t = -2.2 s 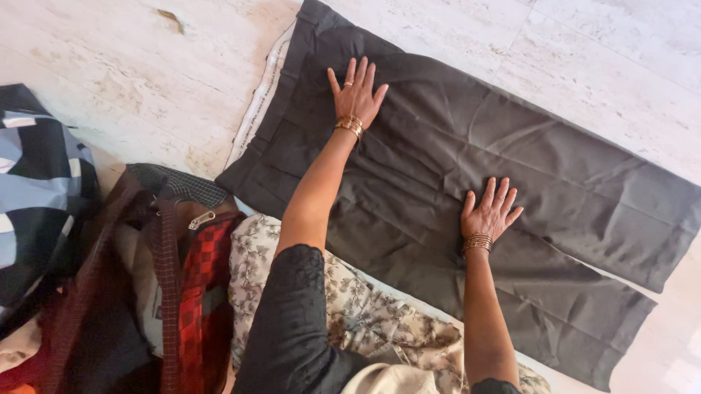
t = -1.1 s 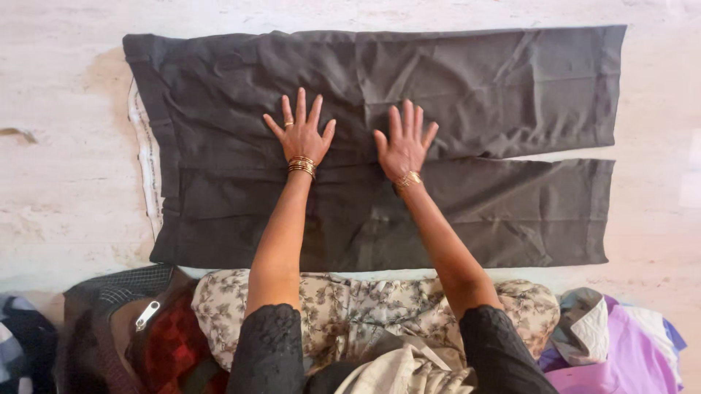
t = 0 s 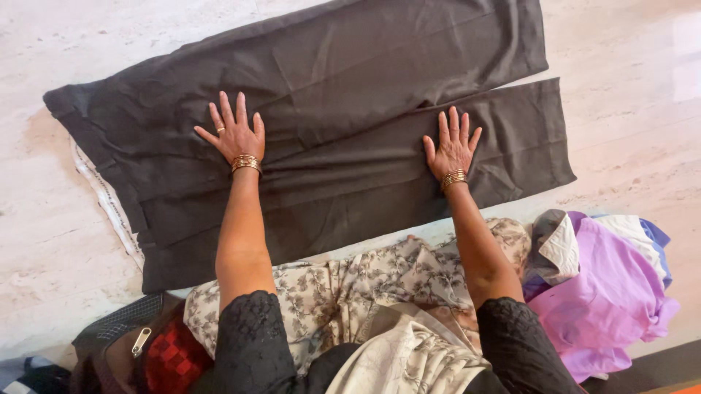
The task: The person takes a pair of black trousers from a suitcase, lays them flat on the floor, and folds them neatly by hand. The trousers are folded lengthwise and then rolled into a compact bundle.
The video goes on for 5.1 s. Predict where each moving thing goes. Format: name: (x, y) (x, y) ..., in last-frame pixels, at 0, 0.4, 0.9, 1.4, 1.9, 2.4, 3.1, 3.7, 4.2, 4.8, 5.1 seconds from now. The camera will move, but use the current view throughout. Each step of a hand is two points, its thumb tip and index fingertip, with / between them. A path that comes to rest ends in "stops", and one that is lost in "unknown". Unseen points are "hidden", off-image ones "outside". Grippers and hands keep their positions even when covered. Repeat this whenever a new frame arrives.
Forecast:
black trousers: (323, 137) (323, 137) (322, 140) (302, 99) (305, 96) (334, 181) (357, 189) (352, 194) (359, 204) (347, 192) (351, 192)
left hand: (258, 114)/(239, 92) (224, 217)/(198, 210) (153, 270)/(155, 293) outside (212, 170)/(190, 153) (237, 263)/(226, 254) (200, 196)/(196, 201) (204, 196)/(190, 182) (205, 212)/(190, 197) (263, 206)/(249, 196) (314, 208)/(299, 189)
right hand: (425, 138)/(444, 113) (483, 171)/(503, 152) (528, 175)/(539, 182) outside (395, 138)/(402, 117) (426, 220)/(432, 194) (568, 159)/(570, 157) (578, 172)/(599, 171) (452, 138)/(454, 128) (364, 173)/(370, 151) (352, 190)/(355, 163)

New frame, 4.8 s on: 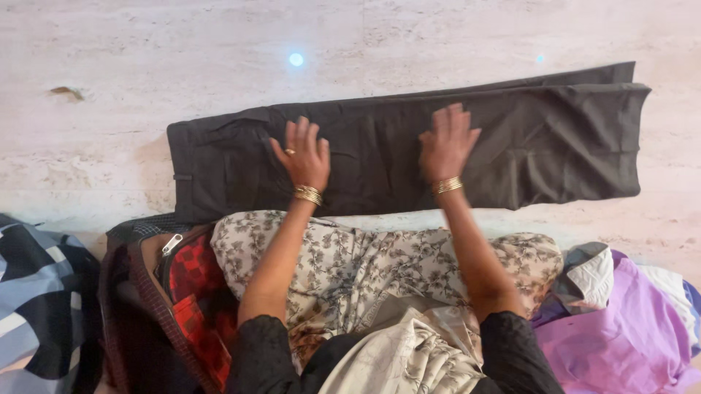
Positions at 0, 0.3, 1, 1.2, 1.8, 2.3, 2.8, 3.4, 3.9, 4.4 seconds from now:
black trousers: (405, 151) (408, 153) (436, 163) (435, 145) (397, 134) (397, 134) (397, 134) (397, 134) (406, 141) (410, 144)
left hand: (323, 141)/(314, 128) (367, 159)/(359, 137) (339, 129)/(337, 128) (325, 113)/(326, 106) (322, 131)/(307, 107) (290, 117)/(267, 100) (340, 137)/(324, 116) (334, 138)/(320, 120) (366, 103)/(362, 98) (361, 94)/(359, 93)
right hand: (425, 138)/(439, 117) (409, 151)/(420, 126) (576, 99)/(576, 98) (580, 83)/(585, 69) (377, 138)/(386, 108) (370, 134)/(379, 107) (455, 90)/(466, 69) (467, 77)/(470, 55) (466, 108)/(484, 89) (567, 74)/(565, 72)

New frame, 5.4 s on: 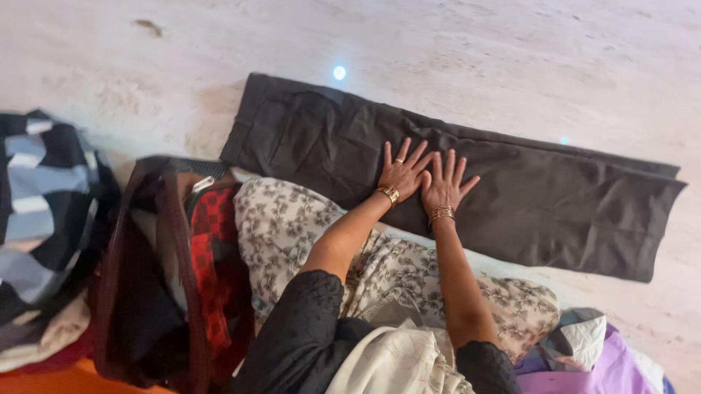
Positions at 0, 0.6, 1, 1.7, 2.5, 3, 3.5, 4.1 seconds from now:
left hand: (427, 175)/(432, 154) (332, 146)/(324, 121) (295, 115)/(285, 93) (346, 151)/(341, 127) (398, 171)/(396, 148) (397, 172)/(398, 148) (394, 168)/(395, 144) (350, 150)/(345, 127)
right hand: (426, 172)/(439, 153) (403, 164)/(419, 146) (366, 165)/(376, 143) (398, 168)/(413, 146) (438, 180)/(458, 162) (501, 175)/(526, 162) (468, 170)/(490, 155) (420, 195)/(437, 174)

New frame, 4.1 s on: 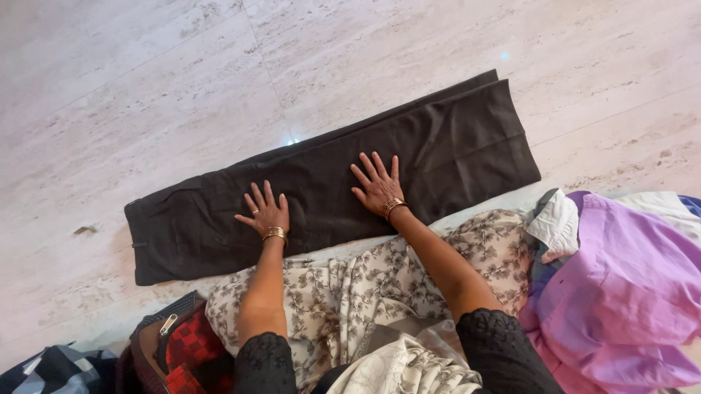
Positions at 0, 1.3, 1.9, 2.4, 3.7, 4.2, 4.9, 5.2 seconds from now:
black trousers: (334, 188) (334, 188) (334, 188) (331, 168) (322, 154) (278, 168) (280, 169) (284, 170)
left hand: (284, 195)/(267, 181) (340, 164)/(328, 144) (380, 157)/(370, 135) (343, 124)/(340, 113) (380, 169)/(373, 150) (382, 145)/(388, 143) (398, 156)/(384, 146) (388, 159)/(374, 144)
right hand: (354, 190)/(355, 165) (384, 141)/(390, 116) (386, 145)/(391, 121) (442, 82)/(439, 73) (509, 109)/(533, 99) (405, 160)/(396, 146) (434, 145)/(436, 133) (451, 149)/(452, 137)

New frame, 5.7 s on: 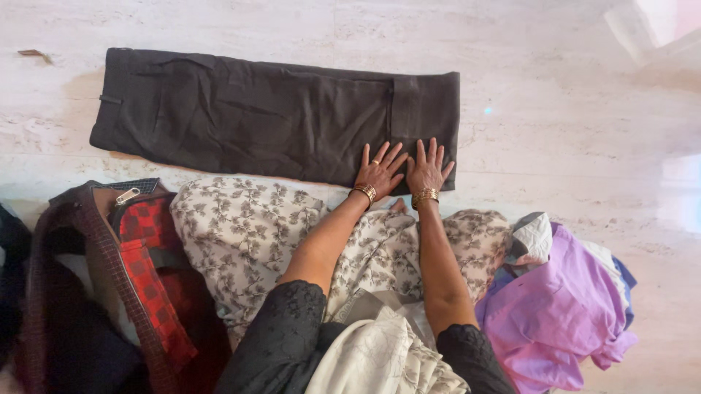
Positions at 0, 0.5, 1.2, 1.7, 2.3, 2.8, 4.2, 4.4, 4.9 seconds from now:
black trousers: (279, 120) (260, 116) (252, 117) (255, 110) (259, 105) (256, 119) (242, 115) (243, 110) (255, 128)
left hand: (402, 177)/(405, 154) (394, 161)/(396, 152) (374, 141)/(371, 127) (383, 173)/(384, 153) (383, 167)/(384, 145) (379, 153)/(382, 136) (341, 156)/(337, 135) (342, 153)/(337, 131) (351, 159)/(355, 146)
right hand: (411, 160)/(421, 142) (400, 155)/(411, 138) (379, 167)/(377, 154) (375, 123)/(383, 101) (384, 116)/(394, 96) (380, 145)/(399, 125) (339, 111)/(342, 91) (351, 120)/(366, 101) (353, 153)/(369, 133)

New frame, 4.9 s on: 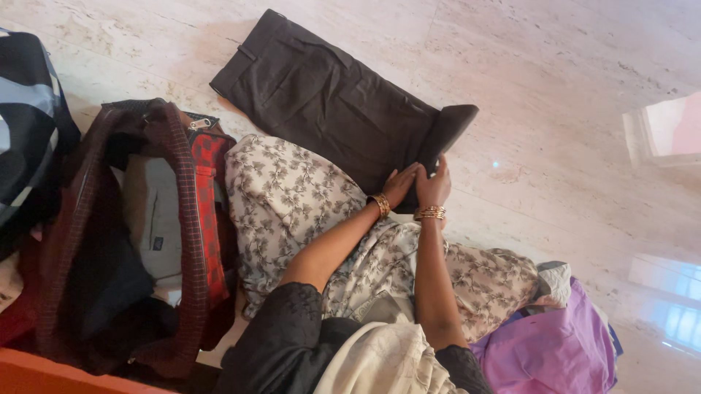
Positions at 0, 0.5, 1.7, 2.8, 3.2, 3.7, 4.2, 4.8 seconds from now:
black trousers: (342, 112) (334, 106) (339, 111) (347, 116) (345, 120) (361, 128) stops
left hand: (416, 170)/(420, 160) (385, 162)/(381, 152) (395, 173)/(398, 150) (373, 155)/(366, 158) (375, 162)/(367, 156) (395, 163)/(391, 152) (384, 162)/(387, 151) (378, 166)/(383, 148)
right hand: (421, 166)/(442, 153) (382, 178)/(390, 161) (401, 131)/(421, 112) (385, 162)/(391, 150) (380, 127)/(394, 107) (411, 159)/(425, 155) (384, 153)/(403, 136) (383, 129)/(398, 110)

